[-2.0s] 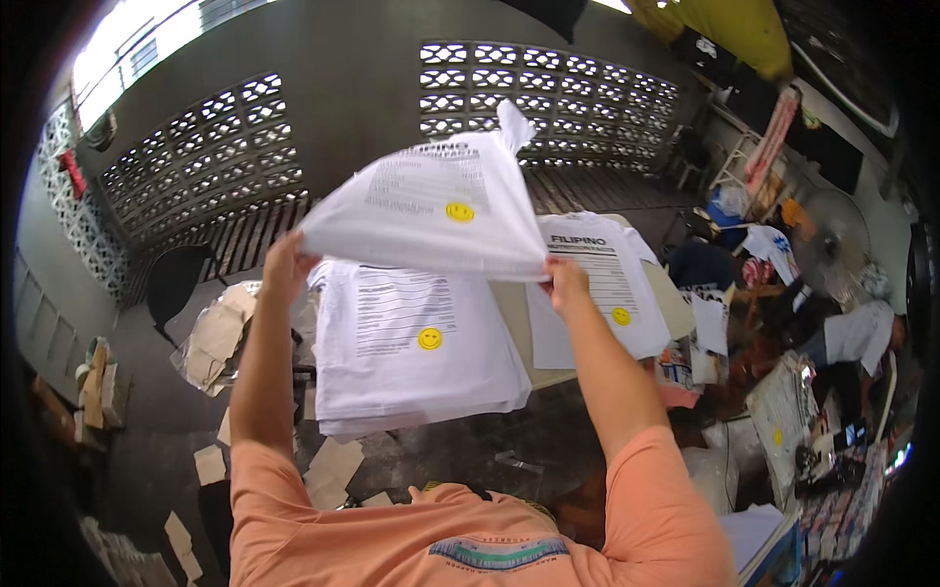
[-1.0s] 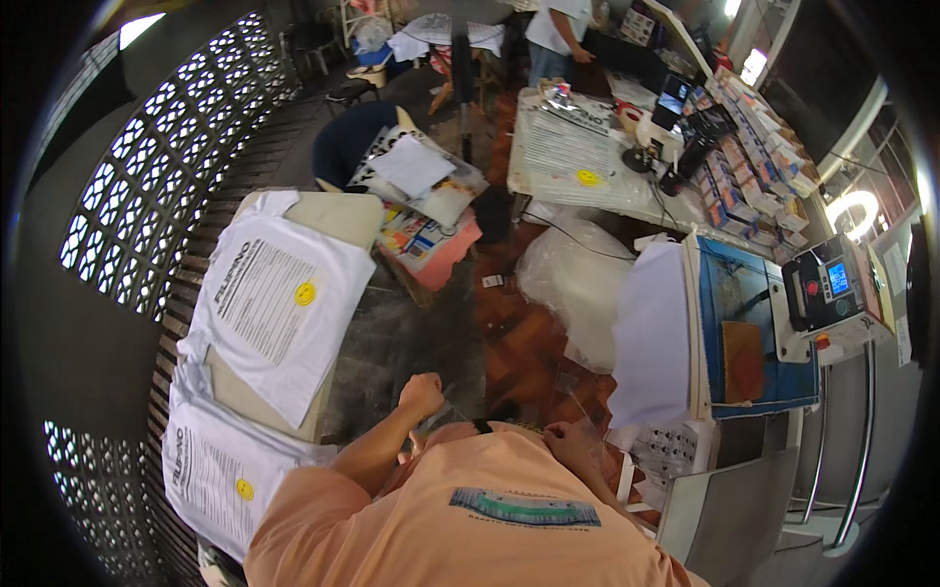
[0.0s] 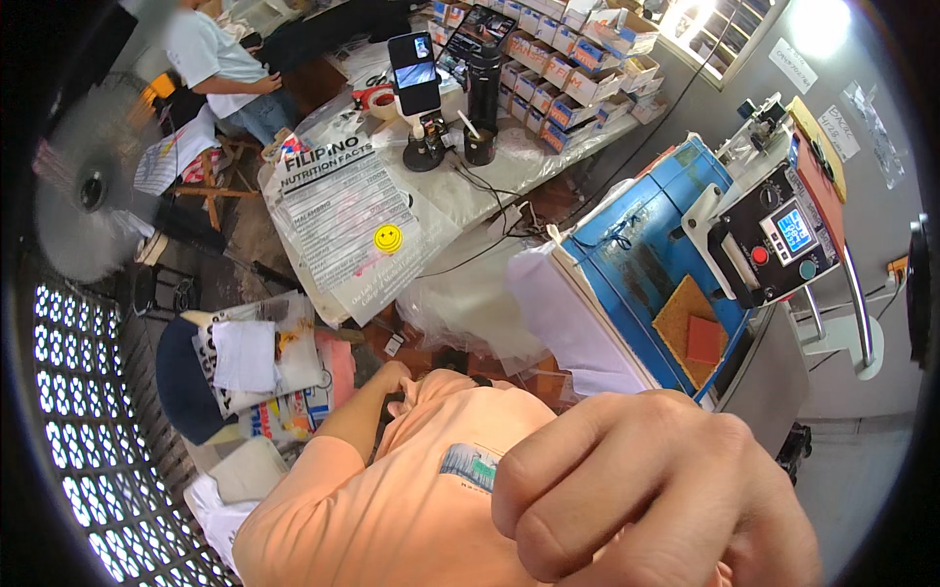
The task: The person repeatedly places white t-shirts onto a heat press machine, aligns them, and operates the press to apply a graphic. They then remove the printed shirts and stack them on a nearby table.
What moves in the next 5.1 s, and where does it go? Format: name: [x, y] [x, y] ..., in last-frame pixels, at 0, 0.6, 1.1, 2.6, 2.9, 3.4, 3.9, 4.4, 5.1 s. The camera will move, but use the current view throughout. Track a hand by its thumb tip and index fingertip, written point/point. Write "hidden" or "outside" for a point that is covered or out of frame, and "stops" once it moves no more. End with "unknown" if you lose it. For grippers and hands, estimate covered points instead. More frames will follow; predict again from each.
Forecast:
heat press head with blue plate: [708, 249] [708, 249] [708, 249] [731, 213] [728, 211] [728, 212] [764, 265] [793, 343] [801, 374]
left hand: [400, 389]/[401, 385] [428, 341]/[428, 340] [439, 358]/[437, 357] [540, 59]/[528, 47] [554, 158]/[553, 150] [555, 184]/[555, 182] [544, 121]/[543, 120] [523, 48]/[510, 36] [611, 149]/[616, 141]
right hand: outside/[681, 568] [743, 485]/[762, 488] [712, 274]/[724, 262] [758, 236]/[775, 241] [768, 223]/[773, 240] [709, 256]/[719, 284] [752, 332]/[757, 346] [779, 427]/[780, 433] [785, 457]/[778, 465]

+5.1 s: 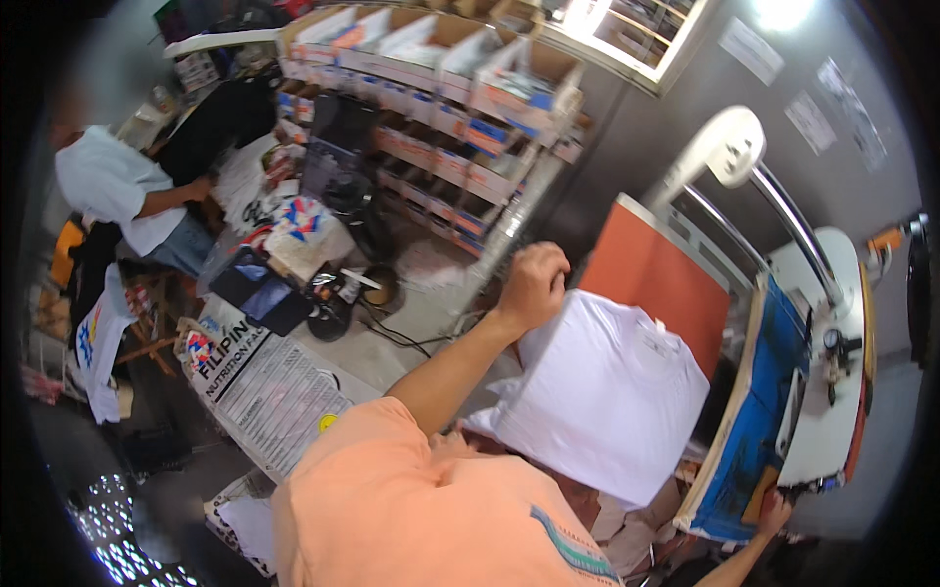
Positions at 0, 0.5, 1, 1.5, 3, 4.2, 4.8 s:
plain white t-shirt: [602, 396] [628, 411] [665, 449] [599, 390] [707, 387] [607, 343] [613, 349]
small red rubber pad: hidden hidden [737, 406] [763, 478] stops
left hand: [554, 270]/[559, 258] [622, 311]/[618, 304] [754, 388]/[751, 385] [555, 294]/[561, 280] [555, 192]/[529, 184] [475, 343]/[479, 351] [447, 341]/[452, 342]
right hand: [781, 487]/[777, 489] [781, 475]/[789, 470] [783, 471]/[785, 474] [784, 471]/[790, 475] [808, 414]/[806, 410] [648, 451]/[636, 447] [664, 470]/[660, 463]

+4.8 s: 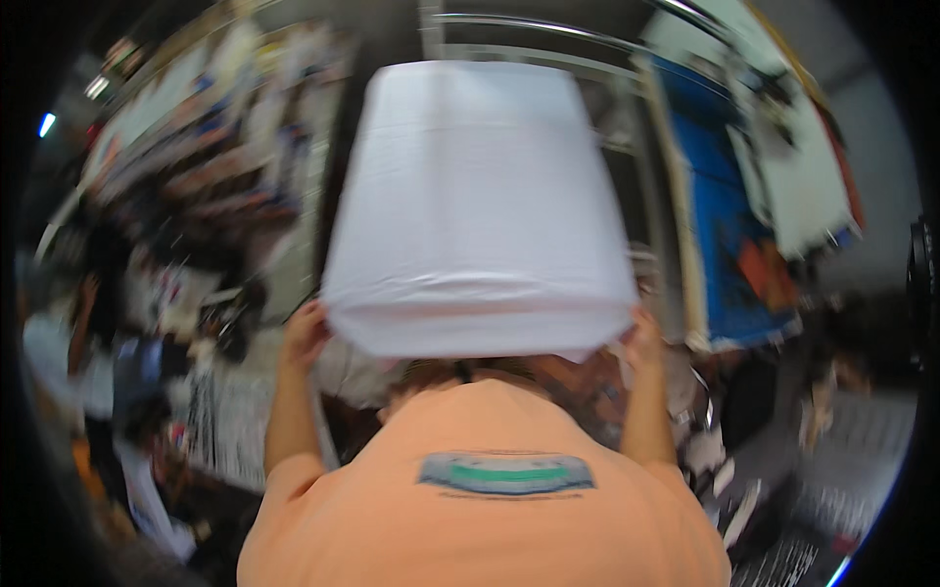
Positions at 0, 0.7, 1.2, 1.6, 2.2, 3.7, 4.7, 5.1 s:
plain white t-shirt: [477, 213] [480, 201] [477, 188] [472, 195] [487, 196] [494, 200] stops
printed transfer sheet with smiley: [223, 429] [223, 429] [223, 429] [223, 429] [223, 429] [230, 438] [378, 330] [395, 279]
left hand: [323, 304]/[331, 301] [364, 237]/[396, 249] [317, 118]/[335, 115] [328, 120]/[341, 116] [368, 269]/[383, 272] [236, 434]/[240, 437] [517, 347]/[490, 356] [516, 326]/[499, 327]
right hand: [634, 306]/[626, 301] [604, 236]/[574, 251] [610, 123]/[609, 120] [618, 129]/[611, 130] [616, 251]/[596, 262] [546, 346]/[553, 343] [455, 294]/[451, 300] [490, 257]/[493, 264]

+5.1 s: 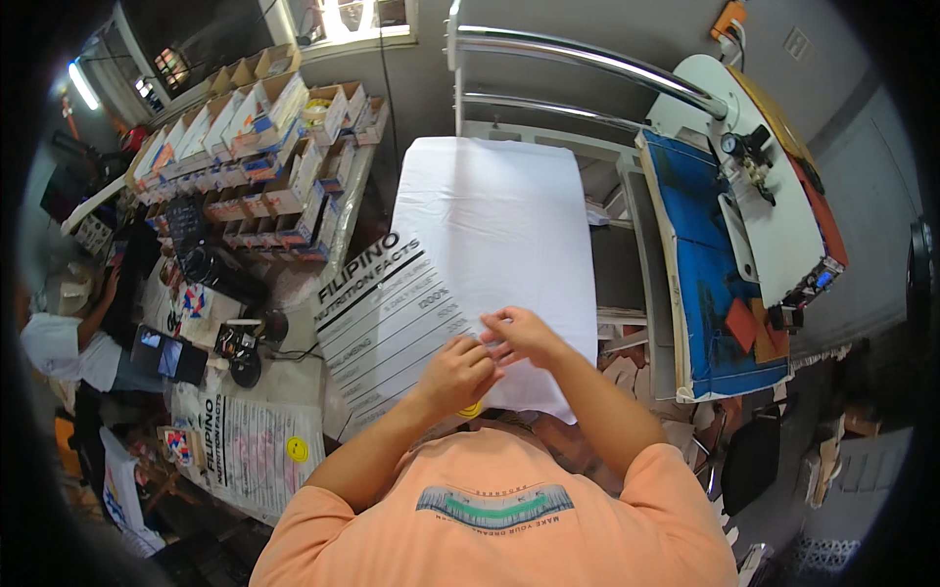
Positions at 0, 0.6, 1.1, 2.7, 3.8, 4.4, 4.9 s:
plain white t-shirt: [502, 257] [502, 257] [502, 257] [502, 257] [490, 269] stops
printed transfer sheet with smiley: [397, 330] [478, 266] [489, 249] [490, 261] stops
left hand: [500, 379]/[485, 379] [437, 338]/[432, 319] [440, 335]/[437, 311] [432, 336]/[430, 312] [391, 224]/[407, 235] [334, 199]/[344, 200] [375, 236]/[390, 243]
right hand: [482, 319]/[485, 326] [552, 285]/[555, 278] [547, 325]/[559, 305] [546, 340]/[557, 316] [590, 247]/[578, 261] [637, 213]/[625, 202] [611, 253]/[597, 258]

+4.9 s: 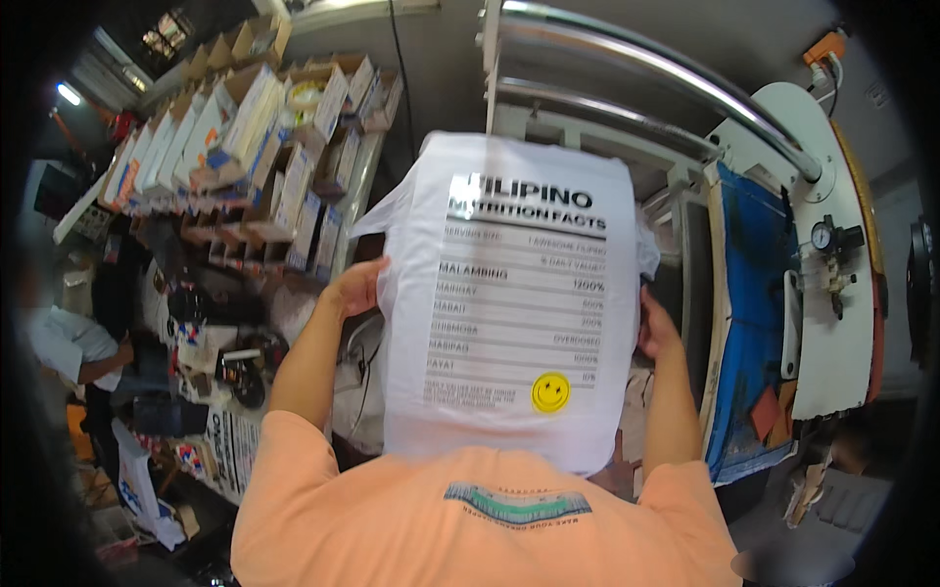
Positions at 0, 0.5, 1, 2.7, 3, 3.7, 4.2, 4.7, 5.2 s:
plain white t-shirt: [510, 301] [513, 322] [469, 483] stops
heat press head with blue plate: [786, 301] [786, 301] [786, 301] [519, 297] [510, 297] stops
left hand: [383, 256]/[401, 260] [343, 340]/[351, 329] [418, 404]/[423, 387] [407, 554]/[406, 552] outside outside outside outside outside
right hand: [652, 292]/[636, 291] [660, 381]/[658, 375] [774, 431]/[786, 427] [504, 413]/[583, 403] unknown

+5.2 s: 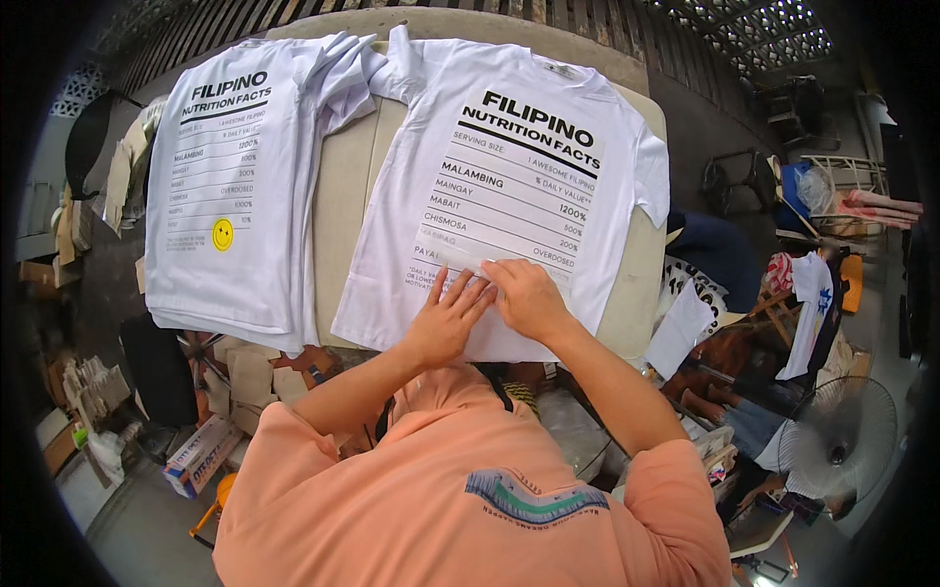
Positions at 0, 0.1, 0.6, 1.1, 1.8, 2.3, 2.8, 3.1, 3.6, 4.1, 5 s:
white printed t-shirt: [507, 198] [507, 198] [507, 198] [483, 213] [591, 488] [473, 568] outside outside outside outside outside
translucent transfer backing film: [510, 191] [511, 185] [702, 212] hidden hidden hidden hidden hidden hidden hidden hidden
left hand: [467, 321]/[488, 288] [463, 300]/[473, 261] [455, 300]/[449, 256] [418, 86]/[408, 69] [515, 493]/[530, 481] [489, 538]/[496, 532] outside outside outside outside [388, 571]/[389, 570]
right hand: [491, 301]/[492, 269] [500, 273]/[507, 261] [714, 282]/[717, 278] [492, 514]/[490, 513] [515, 482]/[547, 494] [383, 565]/[395, 568] outside outside outside [292, 582]/[282, 583] outside

